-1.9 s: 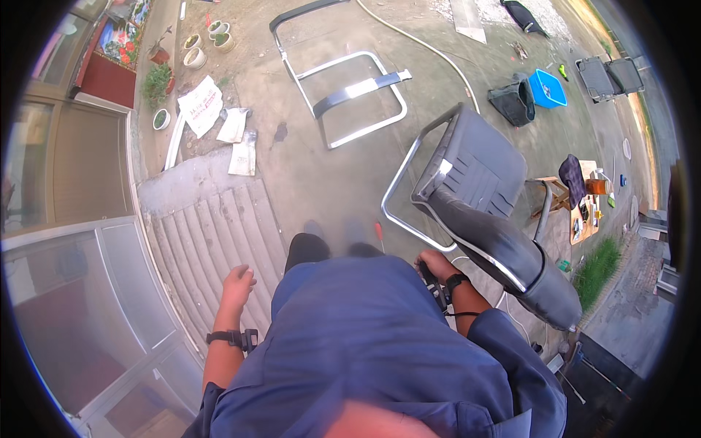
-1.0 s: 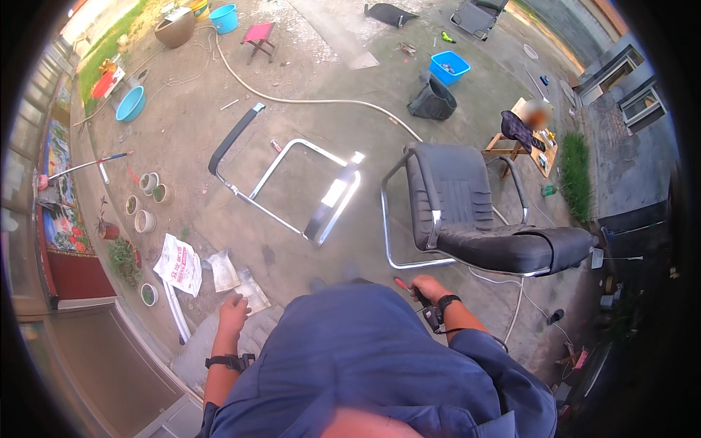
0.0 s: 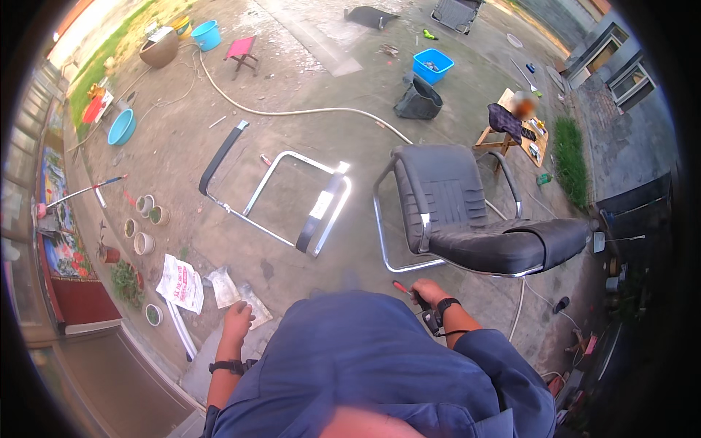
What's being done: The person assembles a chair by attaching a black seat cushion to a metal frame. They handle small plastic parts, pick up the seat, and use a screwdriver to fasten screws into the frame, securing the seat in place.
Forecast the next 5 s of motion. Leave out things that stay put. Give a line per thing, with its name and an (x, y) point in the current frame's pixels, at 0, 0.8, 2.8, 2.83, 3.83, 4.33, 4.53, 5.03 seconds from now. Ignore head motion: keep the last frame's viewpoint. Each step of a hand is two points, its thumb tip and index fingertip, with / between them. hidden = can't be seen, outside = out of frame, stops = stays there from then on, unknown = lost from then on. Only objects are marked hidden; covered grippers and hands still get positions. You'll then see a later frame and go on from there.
black folding hex key multi-tool: (418, 297) (420, 297) (415, 299) (415, 300) (415, 299) (417, 294) (417, 292) (399, 279)
right hand: (412, 287)/(410, 291) (410, 284)/(411, 289) (402, 288)/(406, 290) (402, 289)/(406, 290) (405, 285)/(406, 292) (410, 274)/(409, 283) (410, 270)/(408, 279) (396, 265)/(394, 262)

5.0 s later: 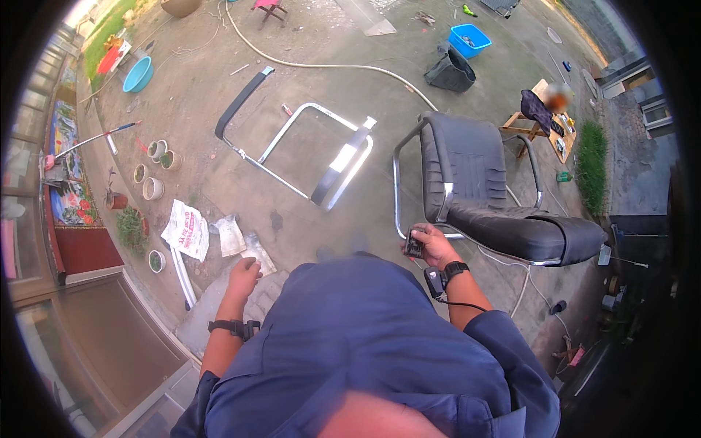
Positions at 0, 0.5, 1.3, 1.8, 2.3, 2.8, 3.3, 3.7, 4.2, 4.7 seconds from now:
black folding hex key multi-tool: (414, 245) (336, 190) (334, 207) (335, 191) (331, 191) (339, 185) (339, 208) (341, 207) (349, 192) (329, 196)
left hand: (258, 262)/(256, 258) (307, 222)/(307, 203) (312, 223)/(316, 203) (318, 235)/(310, 200) (324, 232)/(329, 203) (316, 221)/(320, 207) (328, 239)/(332, 223) (329, 243)/(317, 217) (337, 252)/(315, 213) (307, 216)/(305, 210)
right hand: (413, 230)/(411, 227) (350, 179)/(338, 162) (342, 193)/(327, 175) (343, 181)/(332, 159) (338, 179)/(326, 159) (356, 159)/(334, 157) (346, 168)/(316, 177) (353, 161)/(315, 176) (365, 150)/(323, 158) (339, 164)/(323, 159)

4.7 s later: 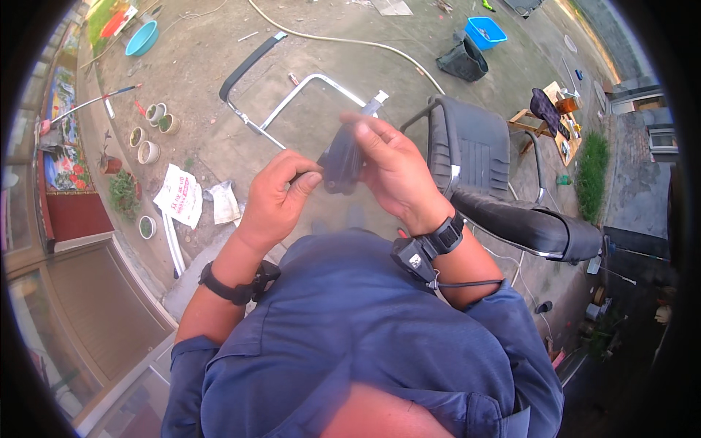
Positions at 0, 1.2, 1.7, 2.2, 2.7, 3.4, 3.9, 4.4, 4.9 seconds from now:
black folding hex key multi-tool: (345, 159) (341, 162) (344, 181) (352, 184) (362, 155) (361, 153) (393, 110) (387, 118) (382, 118)
left hand: (319, 178)/(316, 172) (337, 184)/(318, 157) (320, 149)/(310, 137) (317, 130)/(314, 130) (351, 167)/(351, 136) (346, 153)/(340, 146) (366, 186)/(357, 173) (360, 175)/(356, 156) (353, 165)/(350, 164)
right hand: (361, 125)/(341, 120) (352, 149)/(334, 129) (354, 143)/(327, 154) (361, 143)/(328, 154) (377, 121)/(350, 119) (371, 123)/(354, 107) (427, 79)/(373, 70) (392, 103)/(361, 84) (385, 104)/(359, 87)

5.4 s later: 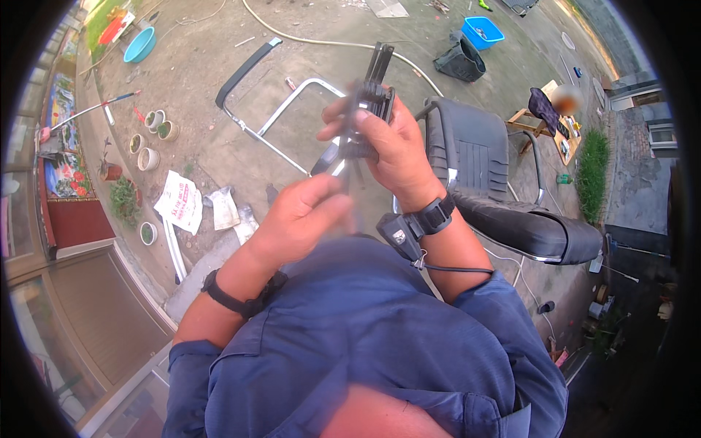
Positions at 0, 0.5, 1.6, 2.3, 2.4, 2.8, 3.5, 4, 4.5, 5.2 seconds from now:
black folding hex key multi-tool: (367, 120) (342, 131) (333, 145) (328, 155) (329, 157) (331, 166) (341, 154) (351, 135) (363, 132) (371, 139)
left hand: (345, 196)/(346, 208) (347, 224)/(309, 164) (315, 174)/(321, 152) (312, 172)/(312, 156) (313, 172)/(313, 157) (320, 178)/(314, 162) (323, 176)/(326, 151) (356, 192)/(355, 154) (338, 181)/(336, 166) (361, 171)/(376, 150)
right hand: (363, 110)/(345, 90) (338, 126)/(321, 106) (328, 153)/(313, 128) (312, 188)/(302, 129) (312, 191)/(304, 130) (314, 204)/(307, 135) (327, 158)/(314, 138) (338, 131)/(329, 115) (354, 124)/(344, 112) (378, 107)/(351, 122)

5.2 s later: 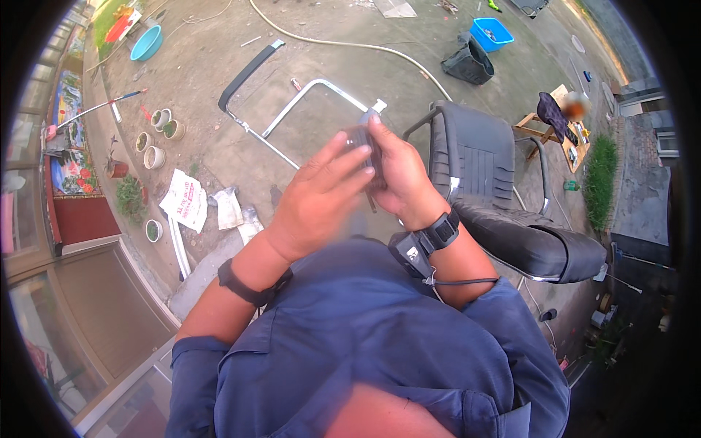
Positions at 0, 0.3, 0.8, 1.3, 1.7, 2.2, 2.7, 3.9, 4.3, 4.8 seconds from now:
black folding hex key multi-tool: (363, 157) (365, 150) (372, 139) (354, 129) (356, 158) (294, 153) (309, 145) (231, 96) (207, 82) (225, 23)
chrome chair frame with black armrests: (298, 119) (298, 119) (298, 119) (298, 119) (298, 119) (298, 119) (298, 119) (294, 108) (287, 79) (318, 17)
left hand: (351, 189)/(366, 168) (319, 173)/(319, 144) (298, 176)/(291, 156) (278, 166)/(279, 159) (260, 163)/(262, 160) (284, 142)/(289, 161) (300, 134)/(309, 141) (238, 85)/(245, 85) (211, 70)/(218, 70) (228, 11)/(234, 11)
right hand: (371, 122)/(344, 136) (356, 142)/(347, 131) (396, 103)/(355, 114) (368, 106)/(352, 110) (359, 138)/(362, 145) (303, 138)/(314, 142) (314, 144)/(319, 137) (351, 155)/(361, 158) (357, 92)/(367, 96) (390, 30)/(398, 37)

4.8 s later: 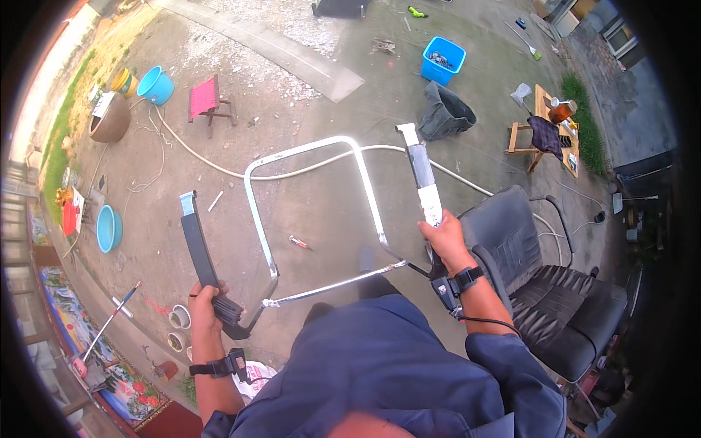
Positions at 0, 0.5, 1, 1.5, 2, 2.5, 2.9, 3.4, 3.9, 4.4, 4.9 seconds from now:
black folding hex key multi-tool: (226, 309) (231, 164) (271, 70) (306, 58) (319, 61) (318, 63) (305, 69) (303, 33) (293, 28) (284, 23) (298, 38)
chrome chair frame with black armrests: (320, 230) (324, 116) (336, 55) (339, 45) (334, 48) stops
left hand: (213, 288)/(217, 279) (223, 142)/(228, 139) (264, 59)/(267, 59) (296, 52)/(297, 55) (309, 56)/(309, 60) (308, 59)/(308, 62) (297, 58)/(290, 70) (300, 27)/(302, 27) (269, 16)/(275, 14) (222, 47)/(222, 57) (194, 39)/(195, 48)
right hand: (420, 223)/(426, 218) (415, 100)/(420, 101) (407, 23)/(413, 24) (378, 6)/(382, 7) (361, 8)/(364, 5) (362, 12)/(365, 9) (397, 28)/(405, 23) (332, 31)/(337, 36) (256, 18)/(258, 22) (276, 18)/(281, 27) (297, 27)/(298, 40)

